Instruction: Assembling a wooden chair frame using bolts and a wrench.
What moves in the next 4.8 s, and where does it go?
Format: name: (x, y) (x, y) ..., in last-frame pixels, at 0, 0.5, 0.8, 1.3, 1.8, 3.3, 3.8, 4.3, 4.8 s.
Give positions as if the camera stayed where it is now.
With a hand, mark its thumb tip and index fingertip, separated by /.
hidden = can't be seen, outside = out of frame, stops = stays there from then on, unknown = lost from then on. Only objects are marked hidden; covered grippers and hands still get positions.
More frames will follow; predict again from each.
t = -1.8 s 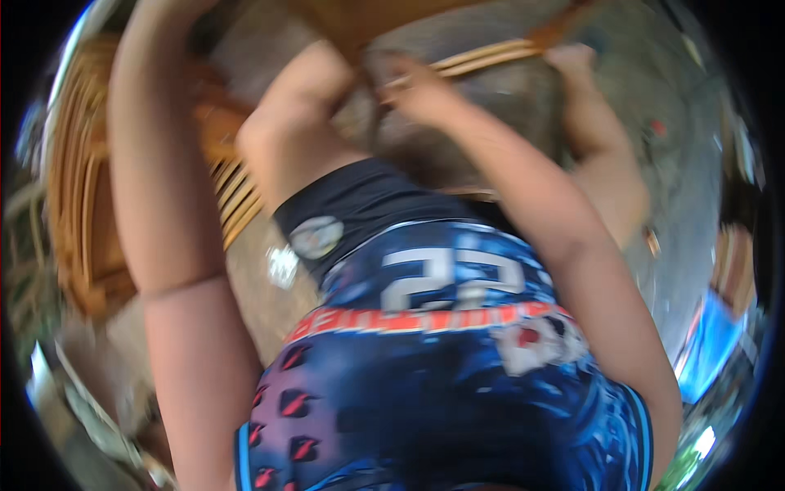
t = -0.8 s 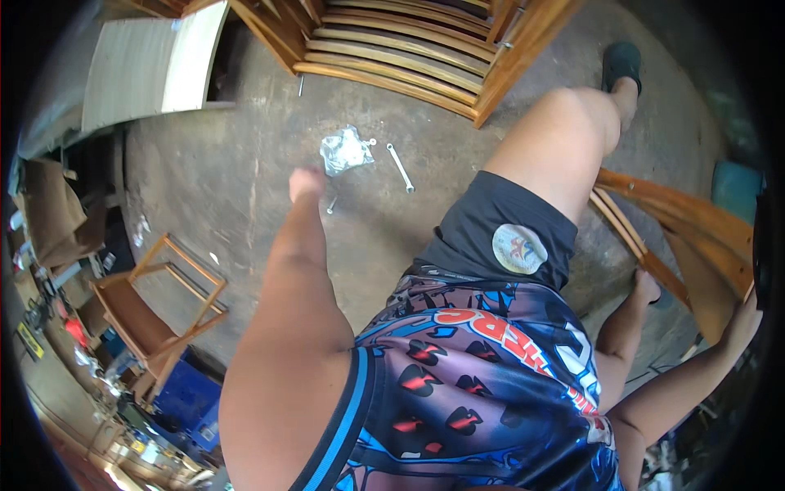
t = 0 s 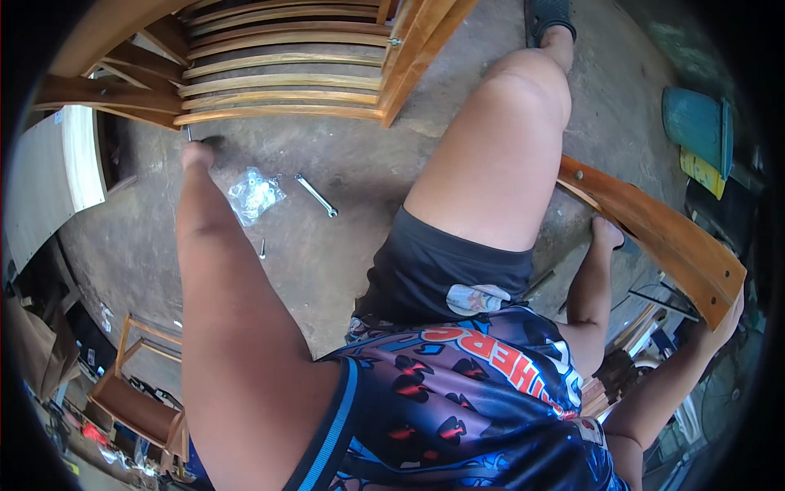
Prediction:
wooden folding chair frame: (662, 239) (644, 229) (639, 223) (668, 236) (694, 328) (686, 231) (692, 281) (691, 241) (691, 235)
long silver bolt: (189, 134) (189, 134) (215, 143) (331, 122) hidden hidden hidden (624, 218) hidden
left hand: (204, 148)/(200, 150) (226, 166)/(215, 168) (225, 141)/(216, 152) (294, 121)/(292, 125) (743, 305)/(750, 287) (722, 252)/(731, 218) (688, 294)/(707, 261) (715, 262)/(729, 222) (719, 259)/(734, 214)
right hand: (723, 288)/(726, 257) (722, 277)/(718, 249) (610, 203)/(630, 202) (729, 271)/(727, 249) (731, 355)/(736, 332) (580, 166)/(573, 156) (576, 166)/(569, 159) (576, 166)/(568, 161) (583, 149)/(573, 140)

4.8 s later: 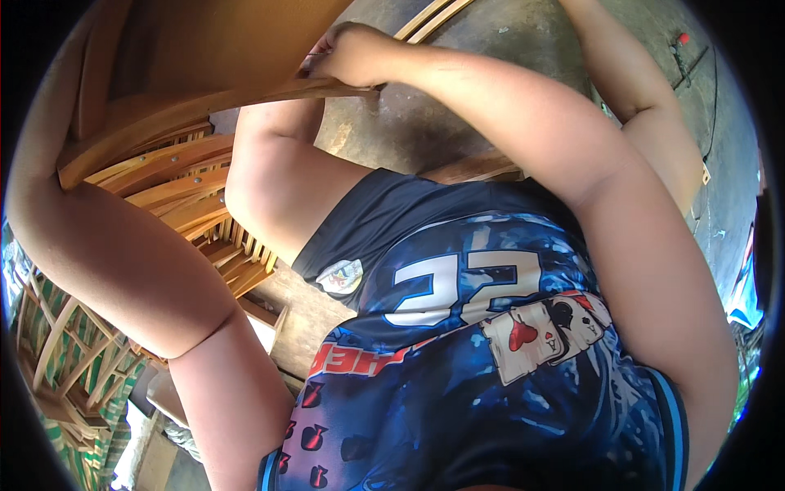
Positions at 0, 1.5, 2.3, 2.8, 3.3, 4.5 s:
wooden folding chair frame: (202, 55) hidden outside outside hidden outside
long silver bolt: hidden (431, 64) hidden hidden hidden (459, 68)
right hand: (307, 69)/(310, 66) (425, 70)/(435, 68) (358, 37)/(358, 40) (361, 41)/(361, 45) (449, 66)/(455, 68) (460, 72)/(465, 69)

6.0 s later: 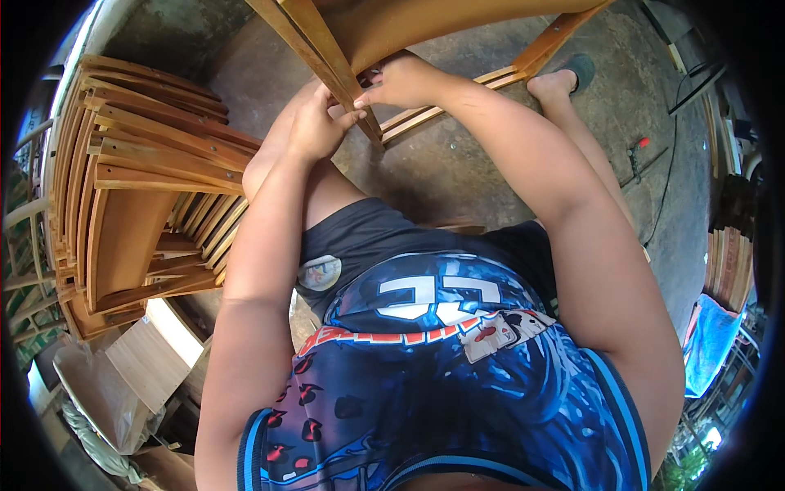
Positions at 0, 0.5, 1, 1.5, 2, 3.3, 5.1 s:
wooden folding chair frame: (417, 31) (420, 24) (493, 12) (490, 13) (494, 17) (473, 18) (470, 12)
long silver bolt: hidden hidden (566, 39) (575, 53) hidden hidden hidden
left hand: (364, 115)/(352, 89) (287, 92)/(296, 78) outside outside outside outside outside
right hand: (359, 105)/(353, 82) (481, 79)/(485, 82) (566, 42)/(564, 45) (564, 44)/(562, 47) (552, 39)/(545, 37) (549, 32)/(543, 30) (553, 31)/(550, 32)

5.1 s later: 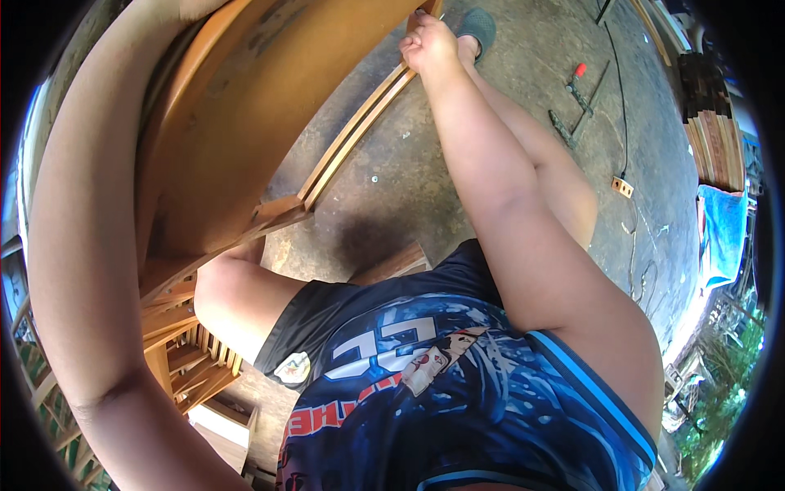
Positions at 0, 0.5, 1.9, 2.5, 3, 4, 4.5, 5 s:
wooden folding chair frame: (251, 117) (262, 105) (272, 102) (268, 105) (262, 107) (267, 100) stops

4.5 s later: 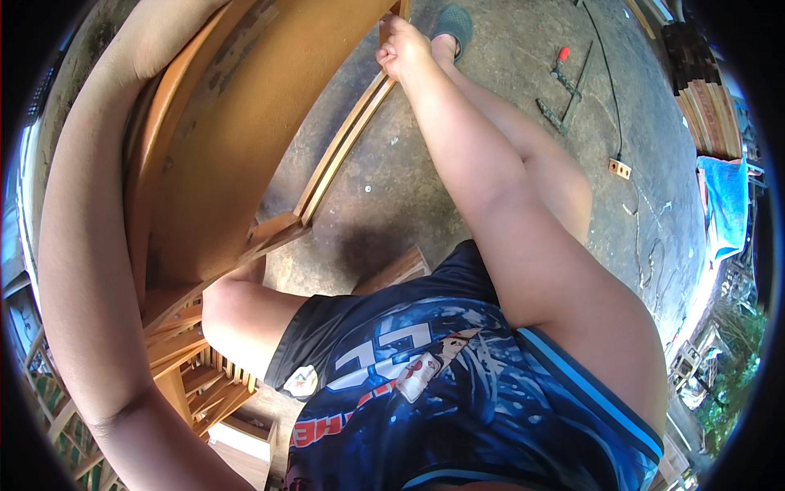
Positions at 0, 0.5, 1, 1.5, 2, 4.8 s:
wooden folding chair frame: (239, 135) (239, 135) (239, 134) (239, 134) (238, 137) (219, 157)
right hand: (387, 18)/(385, 22) (386, 20)/(382, 22) (382, 22)/(386, 25) (382, 20)/(384, 23) (380, 16)/(380, 20) (383, 160)/(387, 153)

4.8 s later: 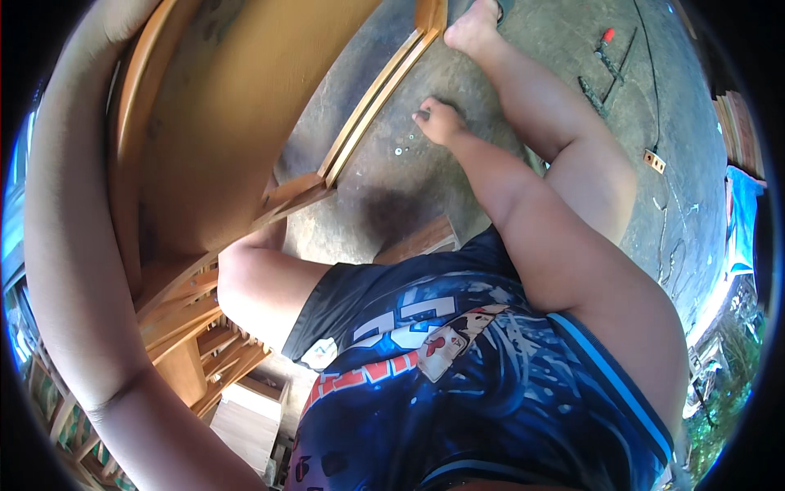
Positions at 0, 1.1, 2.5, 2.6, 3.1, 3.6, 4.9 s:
wooden folding chair frame: (233, 123) (265, 76) (261, 84) (263, 83) (262, 80) (263, 75) (253, 96)
long silver bolt: (423, 114) hidden outside outside outside hidden hidden
right hand: (415, 123)/(420, 115) outside outside outside outside outside (403, 85)/(416, 86)

